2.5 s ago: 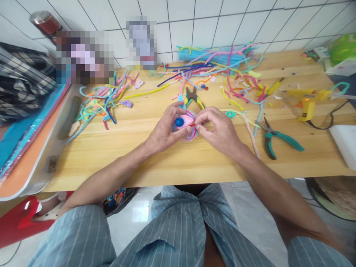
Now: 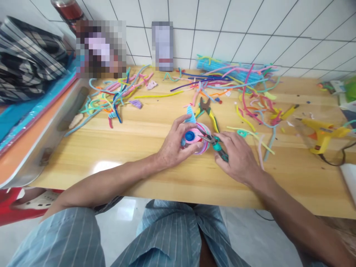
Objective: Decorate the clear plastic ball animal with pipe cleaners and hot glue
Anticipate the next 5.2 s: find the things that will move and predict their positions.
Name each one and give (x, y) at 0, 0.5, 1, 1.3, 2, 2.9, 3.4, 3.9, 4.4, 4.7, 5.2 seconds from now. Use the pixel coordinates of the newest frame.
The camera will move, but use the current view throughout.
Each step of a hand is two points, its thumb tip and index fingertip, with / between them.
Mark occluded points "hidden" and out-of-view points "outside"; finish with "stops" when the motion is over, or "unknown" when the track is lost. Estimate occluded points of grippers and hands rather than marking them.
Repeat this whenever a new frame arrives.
green-handled needle-nose pliers: (215, 143) (215, 143) (215, 143) (218, 145) (217, 145) (219, 148) (243, 135) (220, 143) (218, 147) stops
left hand: (201, 146)/(198, 127) (202, 148)/(198, 127) (203, 149)/(199, 128) (203, 149)/(200, 128) (204, 150)/(200, 128) (204, 150)/(201, 129) stops
right hand: (216, 151)/(211, 136) (215, 151)/(209, 137) (217, 151)/(211, 143) (221, 150)/(215, 145) (217, 151)/(210, 136) (220, 153)/(213, 148) (232, 141)/(231, 137) (220, 150)/(212, 134) (220, 151)/(212, 137) (220, 152)/(212, 142) (221, 153)/(212, 145)

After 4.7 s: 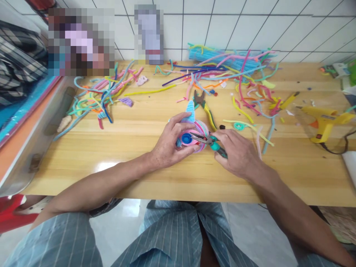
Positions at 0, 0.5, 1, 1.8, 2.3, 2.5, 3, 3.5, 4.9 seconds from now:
clear plastic ball animal with pipe cleaners: (193, 138) (193, 137) (193, 137) (191, 134) (191, 135) (189, 134) (190, 133) (193, 131) (203, 112)
green-handled needle-nose pliers: (212, 142) (213, 143) (225, 139) (248, 139) (268, 140) stops
left hand: (199, 150)/(195, 127) (197, 149)/(195, 127) (199, 149)/(195, 128) (195, 145)/(191, 126) (196, 145)/(190, 125) (197, 145)/(191, 124) (197, 143)/(192, 123) (200, 153)/(195, 115) (197, 126)/(179, 109)
right hand: (216, 147)/(207, 137) (218, 148)/(207, 140) (224, 145)/(219, 139) unknown

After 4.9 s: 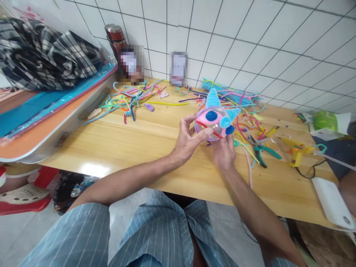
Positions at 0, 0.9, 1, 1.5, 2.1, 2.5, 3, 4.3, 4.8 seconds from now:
clear plastic ball animal with pipe cleaners: (214, 124) (214, 118) (209, 117) (210, 132) (210, 137) stops
left hand: (213, 128)/(196, 118) (220, 126)/(207, 103) (216, 125)/(203, 103) (215, 139)/(213, 119) (213, 148)/(219, 127) (218, 147)/(220, 129) (215, 143)/(219, 127) (214, 132)/(209, 125) (217, 136)/(209, 127)
right hand: (221, 134)/(219, 126) (213, 134)/(215, 129) (220, 134)/(223, 130) (222, 133)/(215, 128) (219, 135)/(211, 132) (218, 135)/(214, 136) (219, 133)/(215, 135) (212, 142)/(222, 130) (213, 143)/(221, 129)

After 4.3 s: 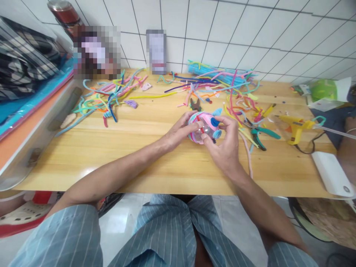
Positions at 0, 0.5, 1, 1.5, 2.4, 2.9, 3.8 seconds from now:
green-handled needle-nose pliers: (255, 129) (255, 129) (255, 129) (269, 127) (279, 125) (240, 134) (220, 137)
left hand: (204, 123)/(199, 114) (208, 127)/(200, 116) (210, 130)/(200, 116) (208, 139)/(199, 116) (209, 146)/(207, 121) (206, 143)/(205, 117) (202, 144)/(205, 118)
right hand: (204, 134)/(213, 118) (206, 135)/(212, 118) (206, 135)/(212, 119) (235, 130)/(239, 118) (277, 130)/(273, 126) (233, 147)/(235, 129) (225, 147)/(220, 129)

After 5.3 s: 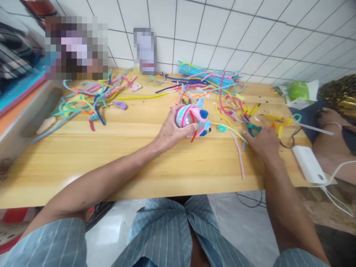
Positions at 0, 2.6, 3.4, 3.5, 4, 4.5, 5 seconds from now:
clear plastic ball animal with pipe cleaners: (191, 119) hidden (175, 100) (175, 100) (177, 103) (182, 108) (183, 112)
green-handled needle-nose pliers: (252, 128) (249, 127) (294, 117) (283, 115) (222, 127) (203, 119) (201, 122)
right hand: (239, 127)/(256, 132) (238, 125)/(247, 121) (281, 123)/(277, 127) (268, 127)/(264, 124) (206, 139)/(206, 121) (200, 126)/(208, 105) (199, 126)/(206, 108)

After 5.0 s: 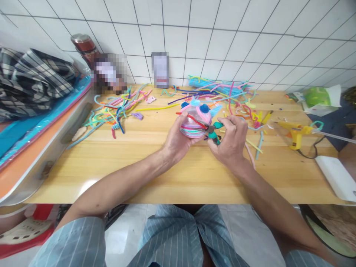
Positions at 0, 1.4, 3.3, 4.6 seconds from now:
green-handled needle-nose pliers: (212, 131) (213, 133) (275, 146) (262, 144)
left hand: (188, 109)/(198, 111) (190, 113)/(199, 114) (190, 110)/(189, 110) (200, 123)/(192, 117)
right hand: (210, 135)/(216, 118) (211, 136)/(216, 122) (261, 134)/(277, 143) (211, 129)/(208, 131)

